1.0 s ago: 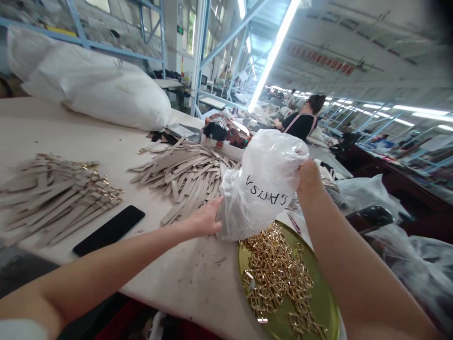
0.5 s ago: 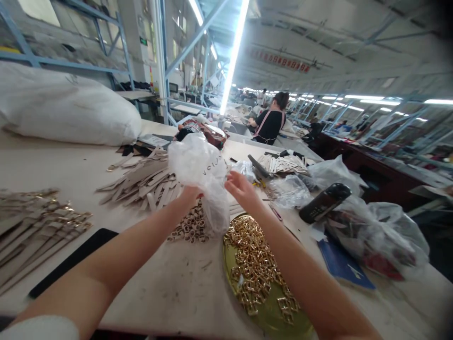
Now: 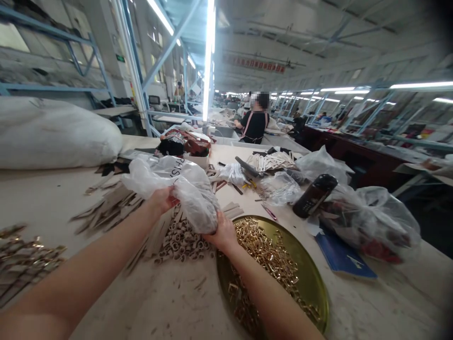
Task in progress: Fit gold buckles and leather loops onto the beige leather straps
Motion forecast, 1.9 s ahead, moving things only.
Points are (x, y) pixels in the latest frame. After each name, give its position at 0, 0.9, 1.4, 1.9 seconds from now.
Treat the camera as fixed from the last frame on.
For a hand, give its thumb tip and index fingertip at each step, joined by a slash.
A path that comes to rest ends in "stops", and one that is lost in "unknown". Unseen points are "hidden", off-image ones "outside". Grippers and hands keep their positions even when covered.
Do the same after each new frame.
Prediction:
translucent white plastic bag: (180, 187) (152, 168) (118, 195) outside
left hand: (175, 186)/(177, 184) (129, 160)/(139, 161) (85, 178)/(94, 175) outside
right hand: (203, 236)/(218, 211) (207, 241)/(220, 218) (184, 317)/(177, 291) (228, 248)/(228, 230)

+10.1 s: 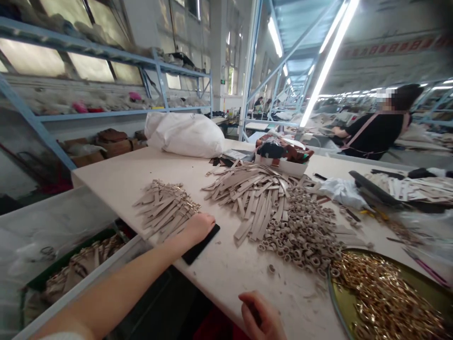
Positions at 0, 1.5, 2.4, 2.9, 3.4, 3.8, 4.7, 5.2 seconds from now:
beige leather strap: hidden (250, 284) outside outside (281, 320) (290, 302) (282, 299) (280, 296)
small beige leather loop: hidden (275, 270) (277, 333) outside (281, 321) (283, 305) hidden hidden
gold buckle: hidden hidden hidden hidden hidden (352, 271) (293, 321) (292, 318)
left hand: (215, 223)/(213, 226) (257, 289)/(250, 285) outside outside unknown

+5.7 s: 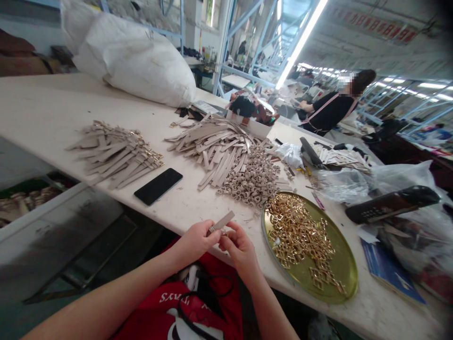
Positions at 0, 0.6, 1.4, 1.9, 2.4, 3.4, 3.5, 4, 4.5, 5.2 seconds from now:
beige leather strap: (219, 224) (222, 241) (225, 238) (221, 222) (216, 206) (209, 243) (210, 244) (210, 238) (212, 240) (210, 255)
gold buckle: (226, 233) (221, 239) (215, 241) (214, 225) (214, 228) (211, 235) (213, 236) (223, 234) (227, 236) (229, 255)
small beige leather loop: hidden hidden hidden hidden (234, 202) (217, 237) (216, 240) hidden hidden hidden
left hand: (220, 232)/(217, 239) (215, 246)/(214, 253) (219, 245)/(212, 250) (221, 225)/(218, 231) (217, 211)/(215, 219) (217, 238)/(209, 234) (217, 238)/(207, 237) (216, 239)/(211, 242) (216, 246)/(218, 241) (214, 261)/(213, 260)
right hand: (222, 238)/(224, 225) (225, 238)/(224, 235) (222, 240)/(223, 244) (236, 209)/(233, 213) (235, 204)/(235, 205) (222, 238)/(220, 239) (217, 242)/(214, 239) (217, 238)/(223, 241) (218, 238)/(220, 235) (218, 254)/(220, 253)

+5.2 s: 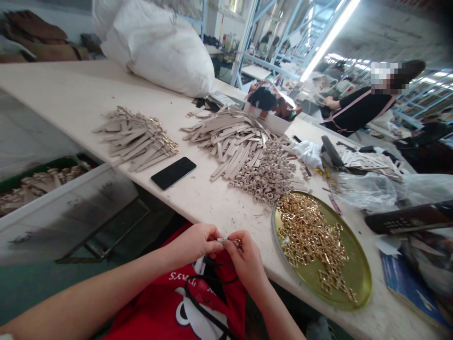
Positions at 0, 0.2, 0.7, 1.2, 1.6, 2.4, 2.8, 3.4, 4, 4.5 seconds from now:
beige leather strap: (220, 241) (219, 239) (218, 240) (218, 244) (221, 240) (223, 225) (229, 208) (224, 199) stops
gold buckle: (237, 244) (235, 243) (235, 244) (233, 248) (236, 246) hidden hidden (239, 214) stops
beige leather strap: hidden hidden hidden hidden hidden hidden hidden (214, 168) (213, 250) (212, 231)
left hand: (223, 247)/(221, 246) (223, 248)/(221, 245) (223, 244)/(221, 247) (220, 250)/(220, 251) (222, 246)/(217, 254) (221, 225)/(219, 232) (227, 200)/(223, 205) (205, 172)/(203, 174) (235, 234)/(232, 233) (231, 217)/(232, 220)
right hand: (226, 241)/(228, 241) (228, 240)/(229, 240) (226, 241)/(227, 240) (224, 246)/(222, 246) (228, 243)/(227, 241) (227, 231)/(225, 219) (233, 214)/(231, 206) (236, 213)/(239, 200) (210, 240)/(198, 250) (268, 207)/(266, 209)

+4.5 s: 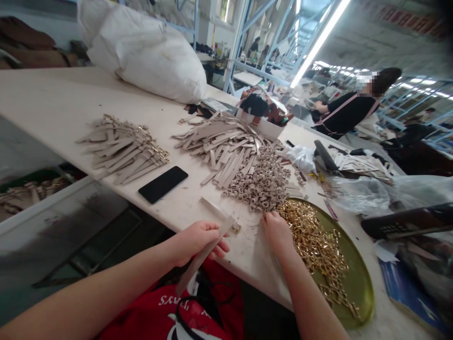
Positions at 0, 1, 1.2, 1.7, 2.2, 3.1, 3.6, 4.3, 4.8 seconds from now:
beige leather strap: (205, 252) (220, 239) (218, 247) (219, 251) (226, 245) (226, 232) (221, 230) (207, 235) (181, 217)
small beige leather loop: (265, 215) (233, 231) (228, 239) (228, 247) (236, 240) hidden hidden hidden hidden
gold buckle: hidden hidden hidden hidden hidden (293, 214) (231, 237) (223, 223) (212, 215)
left hand: (226, 235)/(227, 238) (224, 237)/(222, 247) (220, 247)/(212, 260) (219, 253)/(212, 266) (230, 249)/(230, 242) (222, 236)/(222, 246) (230, 239)/(226, 240) (228, 224)/(221, 228) (194, 202)/(194, 208)
right hand: (266, 219)/(264, 220) (238, 233)/(238, 229) (232, 243)/(230, 234) (234, 246)/(231, 237) (236, 238)/(233, 236) (294, 218)/(291, 217) (232, 241)/(233, 245) (229, 228)/(227, 226) (213, 216)/(212, 213)

